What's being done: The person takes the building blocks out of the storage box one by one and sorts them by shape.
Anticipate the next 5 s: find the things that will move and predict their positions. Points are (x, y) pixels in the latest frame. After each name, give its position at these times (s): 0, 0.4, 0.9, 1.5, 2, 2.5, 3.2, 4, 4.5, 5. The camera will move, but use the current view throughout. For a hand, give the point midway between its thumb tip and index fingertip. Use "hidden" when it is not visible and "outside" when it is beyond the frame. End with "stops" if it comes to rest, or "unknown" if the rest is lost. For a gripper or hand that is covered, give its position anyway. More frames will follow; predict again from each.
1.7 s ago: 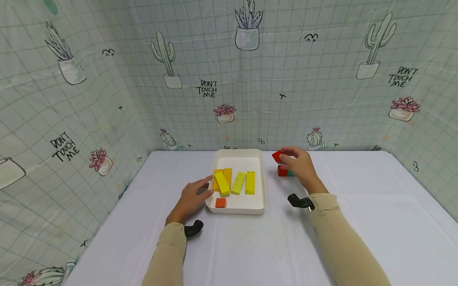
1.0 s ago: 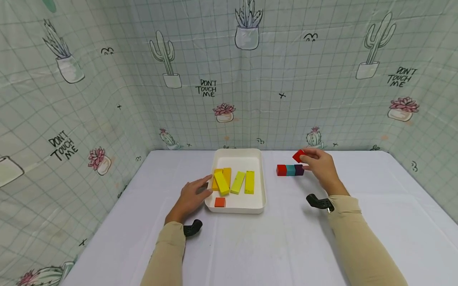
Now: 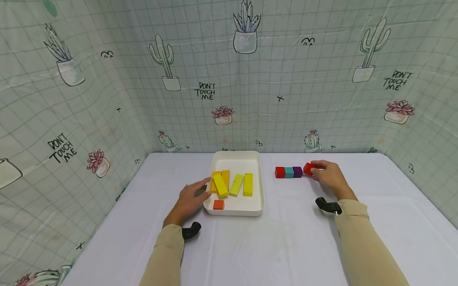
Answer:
right hand: (311, 165) (310, 167) (308, 169) (308, 168) (303, 159) (264, 163) (230, 186) (221, 194) (220, 199) (222, 202)

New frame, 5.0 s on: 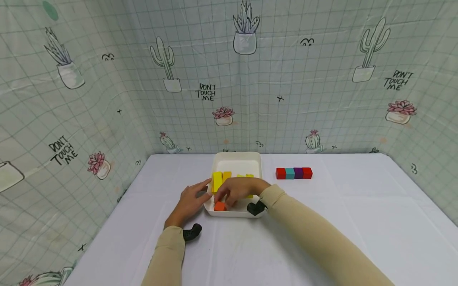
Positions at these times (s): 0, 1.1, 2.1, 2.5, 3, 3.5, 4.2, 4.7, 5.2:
orange cube block: (220, 207) (237, 184) (280, 168) (304, 166) (318, 169) stops
right hand: (222, 204) (240, 182) (282, 168) (306, 164) (320, 165) (322, 168) (320, 170) (320, 169) (317, 164)

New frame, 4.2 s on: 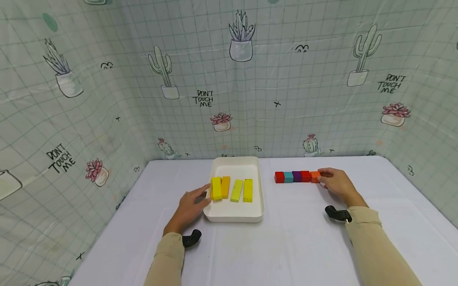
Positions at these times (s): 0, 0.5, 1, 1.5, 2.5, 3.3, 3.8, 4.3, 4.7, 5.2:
long yellow block: (248, 190) (248, 190) (248, 190) (248, 190) (248, 190) (247, 192) (243, 192) (245, 186) (249, 181) (253, 171)
right hand: (319, 173) (318, 172) (315, 168) (276, 167) (245, 180) (245, 184) (243, 183) (245, 176) (249, 171) (257, 161)

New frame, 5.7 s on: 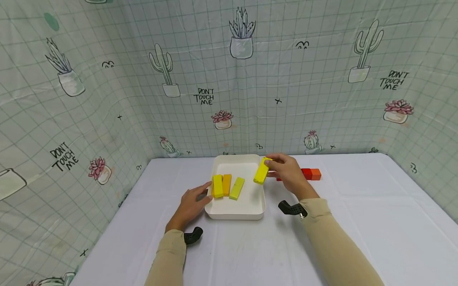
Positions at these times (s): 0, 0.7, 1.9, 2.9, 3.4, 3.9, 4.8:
long yellow block: (263, 170) (279, 173) (284, 192) (283, 195) (283, 195) (282, 190) (282, 190)
right hand: (266, 159) (282, 162) (286, 179) (285, 184) (285, 184) (258, 171) (240, 181)

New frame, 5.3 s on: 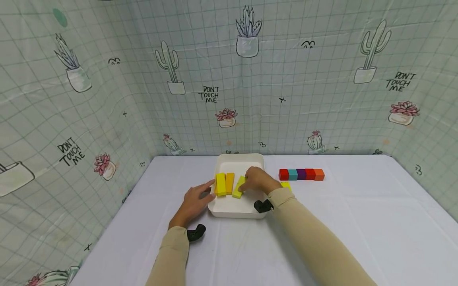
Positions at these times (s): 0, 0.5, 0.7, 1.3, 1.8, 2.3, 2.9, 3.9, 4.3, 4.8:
long pale yellow block: (239, 187) (239, 186) (239, 185) (249, 172) (262, 170) (277, 170) (296, 177) (297, 193) stops
right hand: (244, 185) (243, 181) (242, 179) (250, 165) (264, 162) (279, 162) (298, 168) unknown

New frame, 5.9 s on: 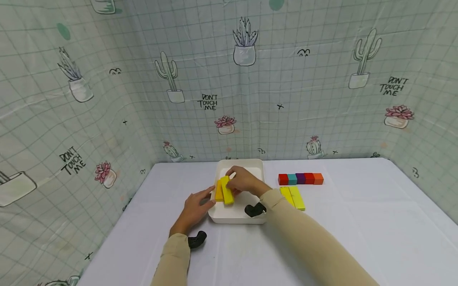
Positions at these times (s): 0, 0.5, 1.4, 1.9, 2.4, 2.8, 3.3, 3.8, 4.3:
long yellow block: (227, 191) (256, 178) (304, 191) (307, 196) (308, 198) stops
right hand: (229, 180) (258, 169) (304, 180) (308, 186) (307, 187) (308, 188) (309, 187) (303, 177) (280, 171)

